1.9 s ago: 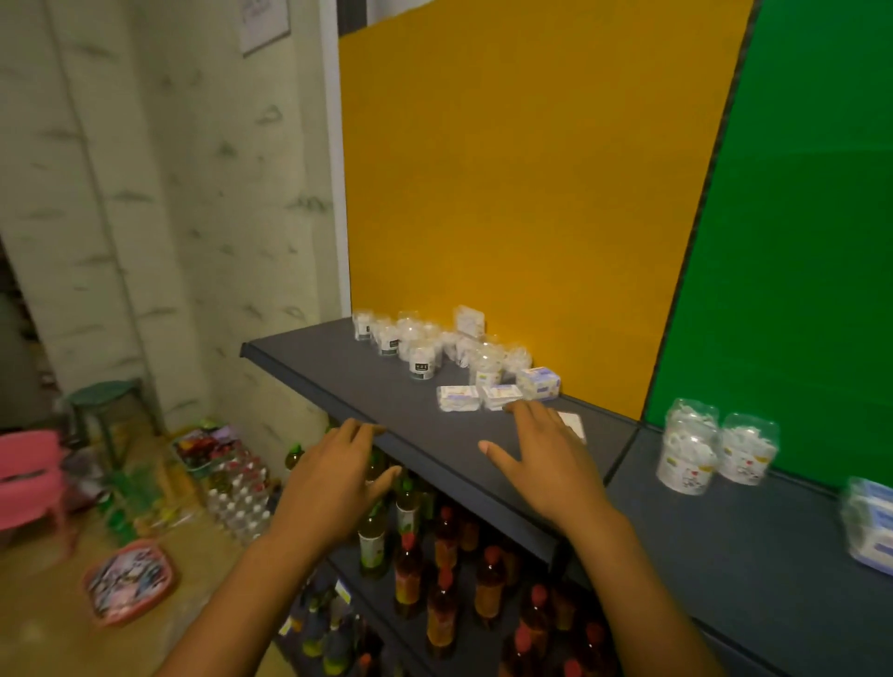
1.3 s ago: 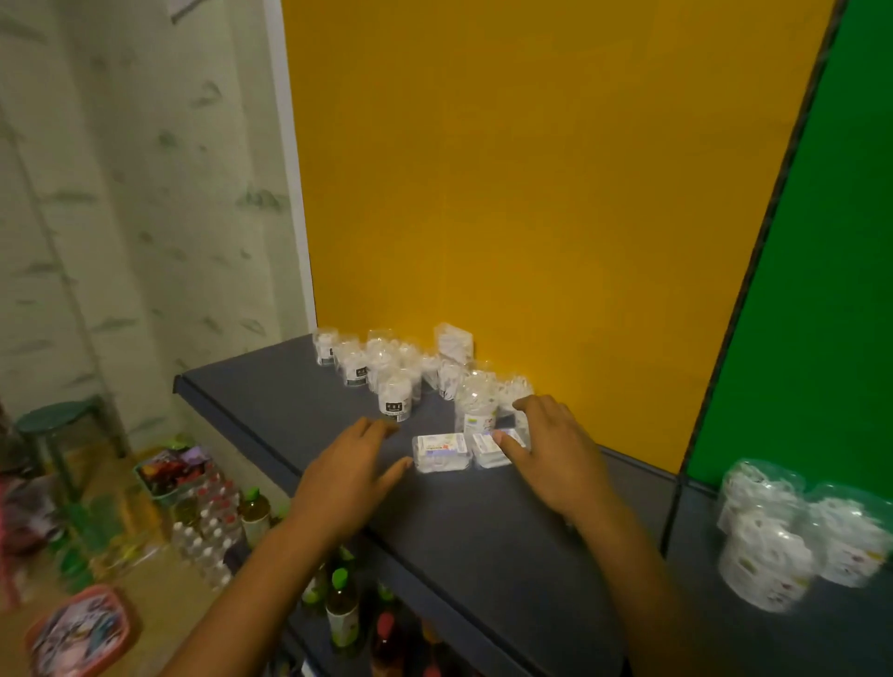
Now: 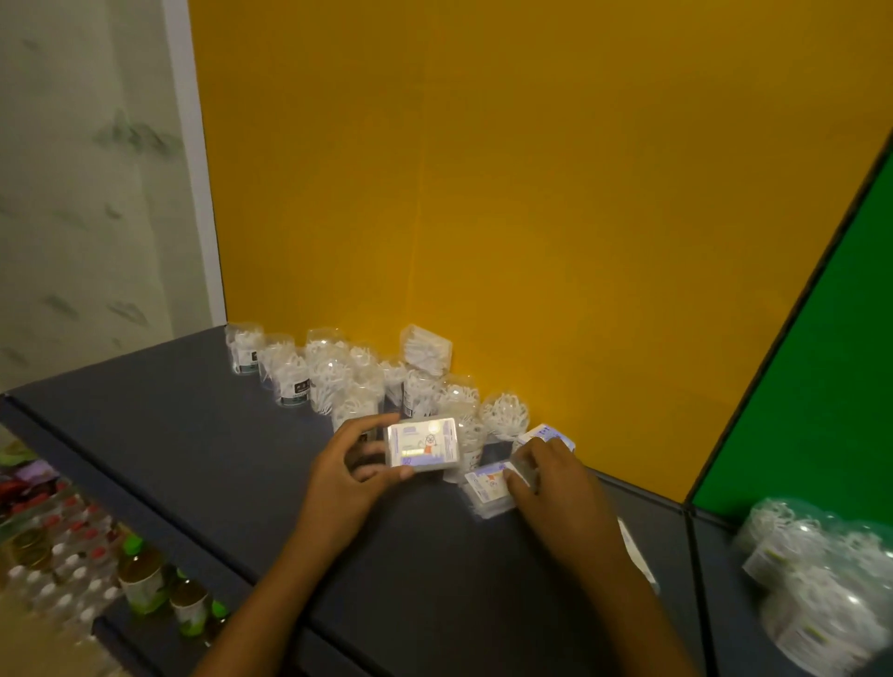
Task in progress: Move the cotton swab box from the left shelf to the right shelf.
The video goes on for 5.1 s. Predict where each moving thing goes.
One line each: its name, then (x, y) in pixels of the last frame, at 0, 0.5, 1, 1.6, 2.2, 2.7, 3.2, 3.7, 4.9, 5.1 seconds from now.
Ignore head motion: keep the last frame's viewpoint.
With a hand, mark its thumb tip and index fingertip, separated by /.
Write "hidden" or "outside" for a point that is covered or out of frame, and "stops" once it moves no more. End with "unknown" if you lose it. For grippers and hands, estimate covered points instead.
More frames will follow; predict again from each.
flat clear cotton swab box: (423, 442) (423, 450) (420, 446) (623, 532) outside outside outside outside outside outside
flat clear cotton swab box: (490, 489) (495, 484) (506, 480) (853, 608) outside outside outside outside outside outside
left hand: (408, 473)/(396, 421) (405, 478)/(394, 431) (402, 482)/(390, 429) (604, 590)/(586, 504) outside outside outside outside outside outside
right hand: (505, 465)/(513, 451) (474, 486)/(522, 475) (494, 503)/(532, 445) (860, 628)/(871, 547) outside unknown

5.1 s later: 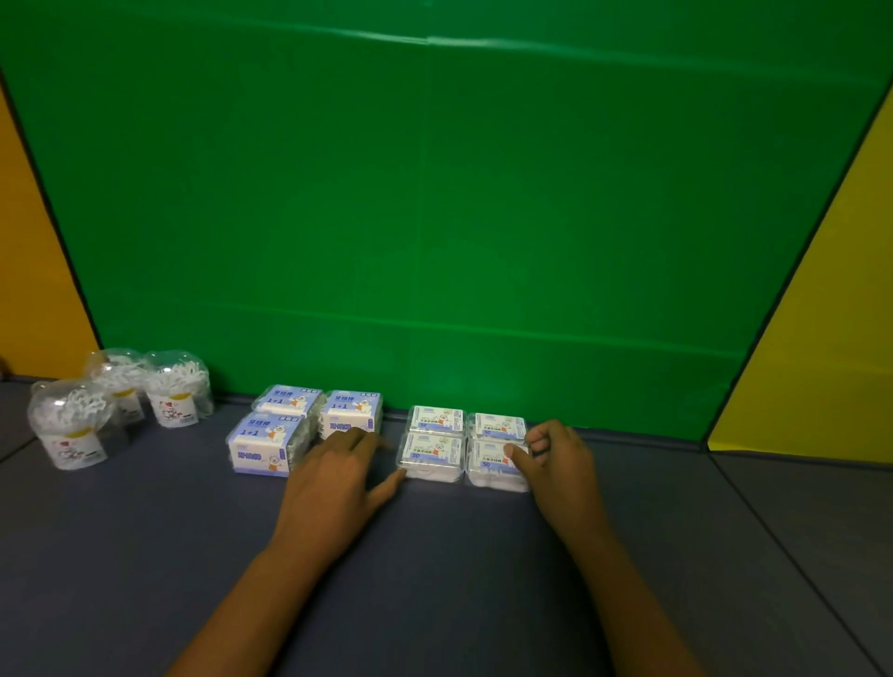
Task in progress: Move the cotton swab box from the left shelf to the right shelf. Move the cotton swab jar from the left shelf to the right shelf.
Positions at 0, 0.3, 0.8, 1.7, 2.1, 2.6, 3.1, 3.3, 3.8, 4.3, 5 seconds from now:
left hand: (405, 473)/(388, 450) (370, 467)/(356, 425) (7, 530)/outside outside outside outside outside outside outside outside outside
right hand: (509, 447)/(529, 447) (466, 438)/(479, 417) (165, 492)/(223, 424) outside outside outside outside outside outside outside outside

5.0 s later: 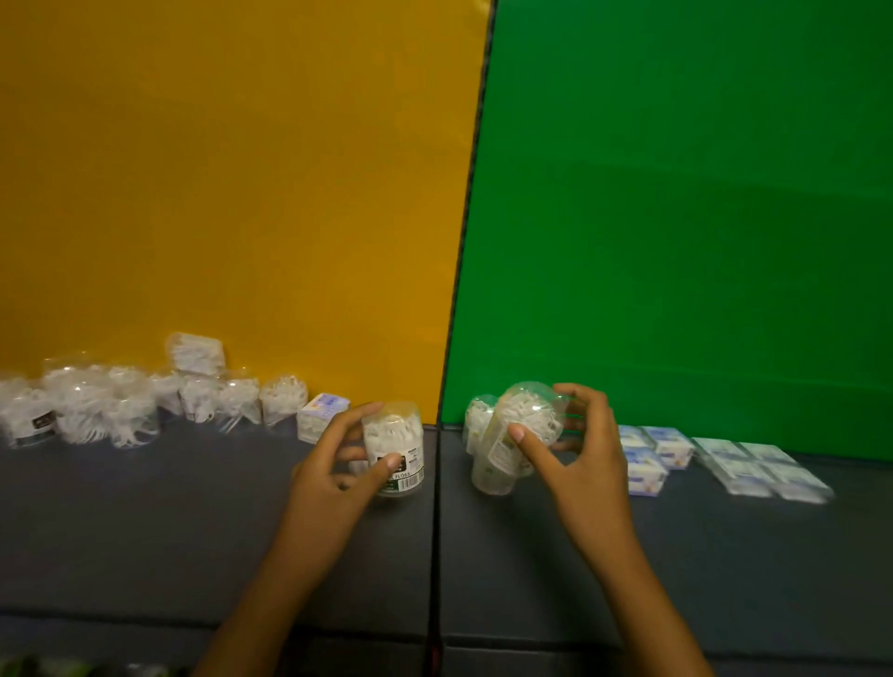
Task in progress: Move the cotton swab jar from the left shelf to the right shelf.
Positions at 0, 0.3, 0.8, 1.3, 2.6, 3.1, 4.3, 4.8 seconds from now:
black-label cotton swab jar: (395, 449) (459, 466) (460, 436) (498, 424) outside (856, 433) (829, 453) (829, 453)
white-label cotton swab jar: (520, 429) (576, 448) (541, 454) stops
left hand: (397, 460)/(385, 407) (471, 475)/(457, 423) (469, 441)/(455, 397) (511, 429)/(498, 385) outside outside/(882, 408) (886, 451)/(857, 418) (867, 504)/(812, 465)
right hand: (516, 428)/(555, 391) (573, 442)/(604, 410) (534, 447)/(558, 417) (555, 441)/(574, 406) outside outside outside outside/(883, 442)

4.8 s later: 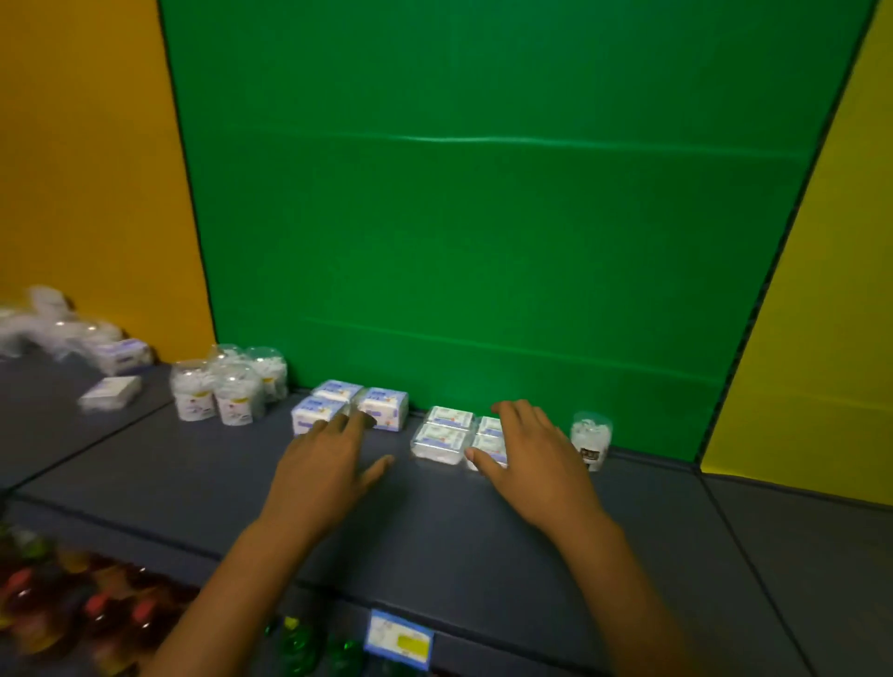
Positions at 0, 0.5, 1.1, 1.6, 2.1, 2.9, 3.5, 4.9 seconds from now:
left hand: (394, 451)/(371, 412) outside outside outside outside outside outside outside
right hand: (467, 440)/(491, 404) (50, 492)/(119, 425) outside outside outside outside outside outside

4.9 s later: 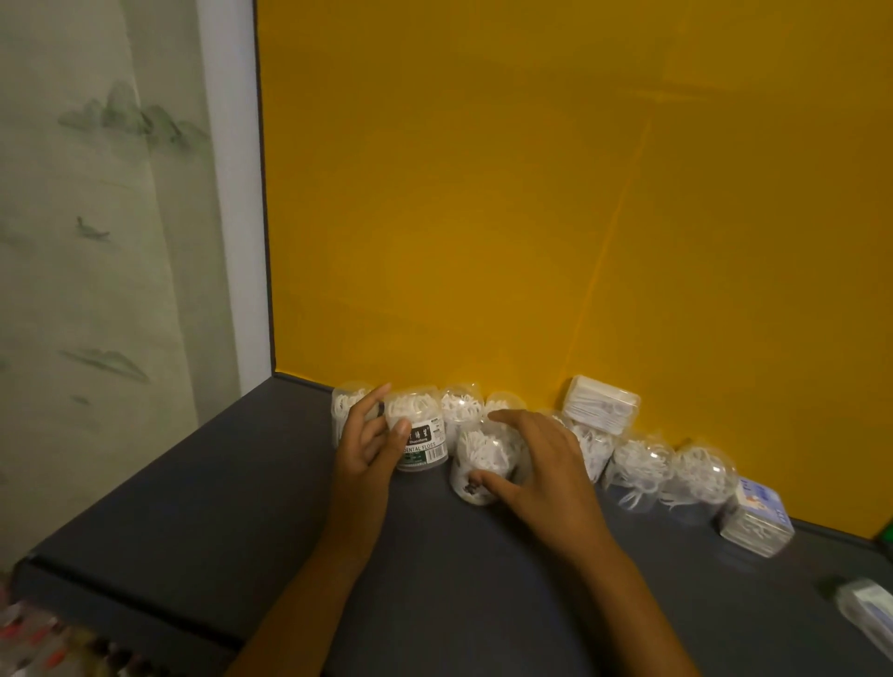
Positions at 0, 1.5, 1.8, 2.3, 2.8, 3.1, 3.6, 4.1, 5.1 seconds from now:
black-label cotton swab jar: (417, 430) outside outside outside outside outside outside outside outside
bear-label cotton swab jar: (484, 461) outside outside outside outside stops
left hand: (409, 425)/(396, 384) outside outside outside outside outside outside unknown
right hand: (471, 472)/(489, 416) outside outside outside outside outside outside unknown

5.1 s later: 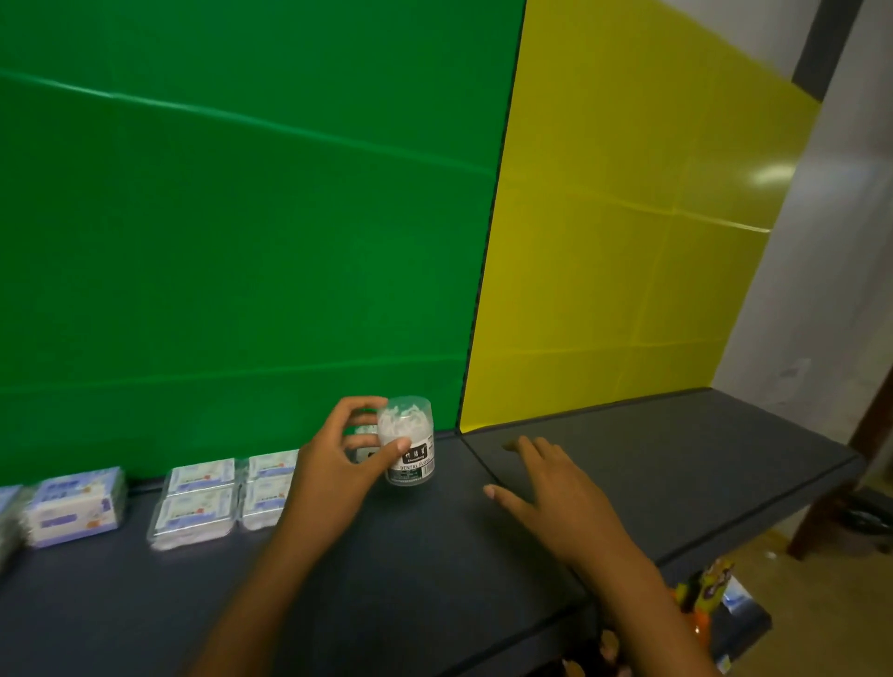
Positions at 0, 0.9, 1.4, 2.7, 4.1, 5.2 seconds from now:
black-label cotton swab jar: (406, 441) (418, 425) (418, 429) hidden hidden hidden
left hand: (406, 444)/(389, 408) (418, 427)/(405, 401) (417, 429)/(404, 400) unknown
right hand: (484, 478)/(504, 437) (456, 432)/(458, 402) (454, 434)/(451, 403) unknown

